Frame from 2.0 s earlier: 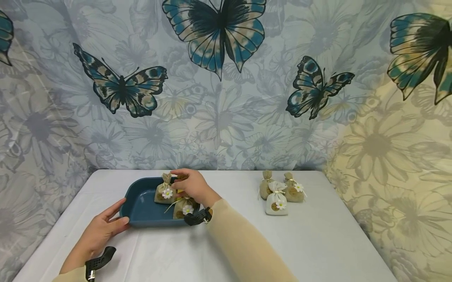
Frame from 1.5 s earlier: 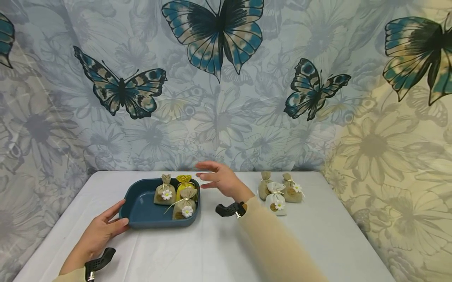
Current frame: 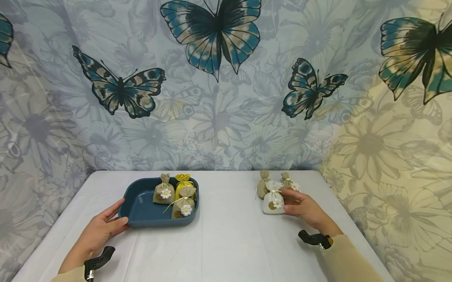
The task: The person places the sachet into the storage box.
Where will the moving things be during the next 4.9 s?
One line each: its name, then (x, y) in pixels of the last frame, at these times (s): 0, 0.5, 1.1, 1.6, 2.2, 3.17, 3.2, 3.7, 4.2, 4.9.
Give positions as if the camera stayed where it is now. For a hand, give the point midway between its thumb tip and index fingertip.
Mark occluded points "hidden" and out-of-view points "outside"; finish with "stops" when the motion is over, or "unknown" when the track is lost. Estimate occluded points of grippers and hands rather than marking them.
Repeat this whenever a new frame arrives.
white sachet with daisy: (273, 201) (273, 201) (273, 201) (275, 198) (272, 191) (212, 184) (210, 184) (188, 187) (170, 195) (165, 200)
right hand: (289, 200) (283, 202) (282, 204) (285, 199) (282, 192) (223, 185) (221, 186) (198, 189) (181, 196) (173, 201)

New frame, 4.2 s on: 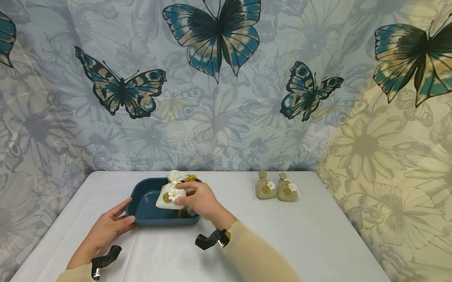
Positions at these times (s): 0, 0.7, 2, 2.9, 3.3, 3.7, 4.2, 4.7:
white sachet with daisy: (170, 194) (165, 199) (165, 203) stops
right hand: (181, 196) (173, 201) (173, 207) (184, 193) (209, 191) (274, 188) (314, 187) (311, 185)

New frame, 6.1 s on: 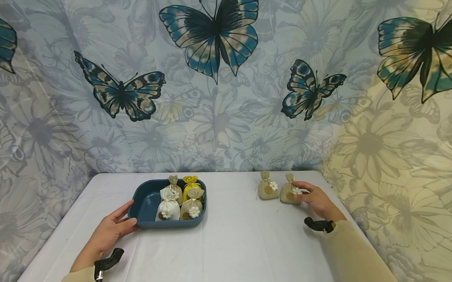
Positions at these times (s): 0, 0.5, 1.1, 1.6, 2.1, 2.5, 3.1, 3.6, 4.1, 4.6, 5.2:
beige sachet with daisy: (290, 192) (291, 194) (290, 195) (290, 195) (293, 194) (297, 191) (286, 179) (261, 170) (228, 167) (193, 171) (161, 179)
right hand: (299, 190) (299, 195) (297, 196) (297, 197) (301, 193) (305, 191) (296, 180) (271, 170) (238, 167) (204, 168) (171, 177)

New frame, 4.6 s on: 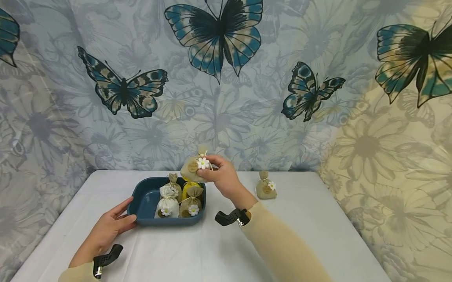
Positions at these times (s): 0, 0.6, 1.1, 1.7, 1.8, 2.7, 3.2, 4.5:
beige sachet with daisy: (195, 168) (163, 176) (153, 179) (153, 182) (152, 182) (149, 187) (149, 188) (153, 192)
right hand: (205, 166) (172, 174) (162, 179) (162, 181) (161, 181) (158, 188) (160, 193) (213, 166)

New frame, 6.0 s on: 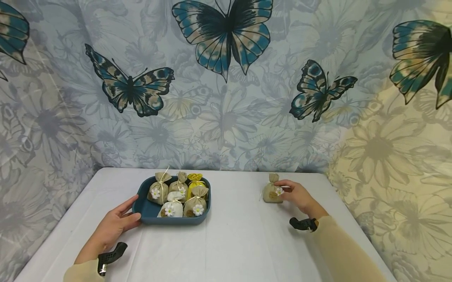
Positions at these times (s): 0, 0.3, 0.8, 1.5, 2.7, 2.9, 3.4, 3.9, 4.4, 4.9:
beige sachet with daisy: (273, 191) (274, 192) (273, 194) (277, 192) (244, 167) (227, 165) (181, 168) (155, 180) (156, 189) (154, 196)
right hand: (283, 191) (282, 195) (281, 197) (286, 191) (253, 164) (237, 162) (191, 166) (165, 178) (163, 188) (162, 194)

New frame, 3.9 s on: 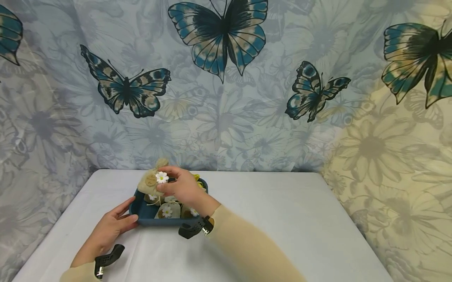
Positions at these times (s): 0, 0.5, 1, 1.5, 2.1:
beige sachet with daisy: (153, 181) (153, 190) (152, 197) (145, 204) (146, 205)
right hand: (162, 179) (160, 189) (159, 195) (155, 203) (166, 192)

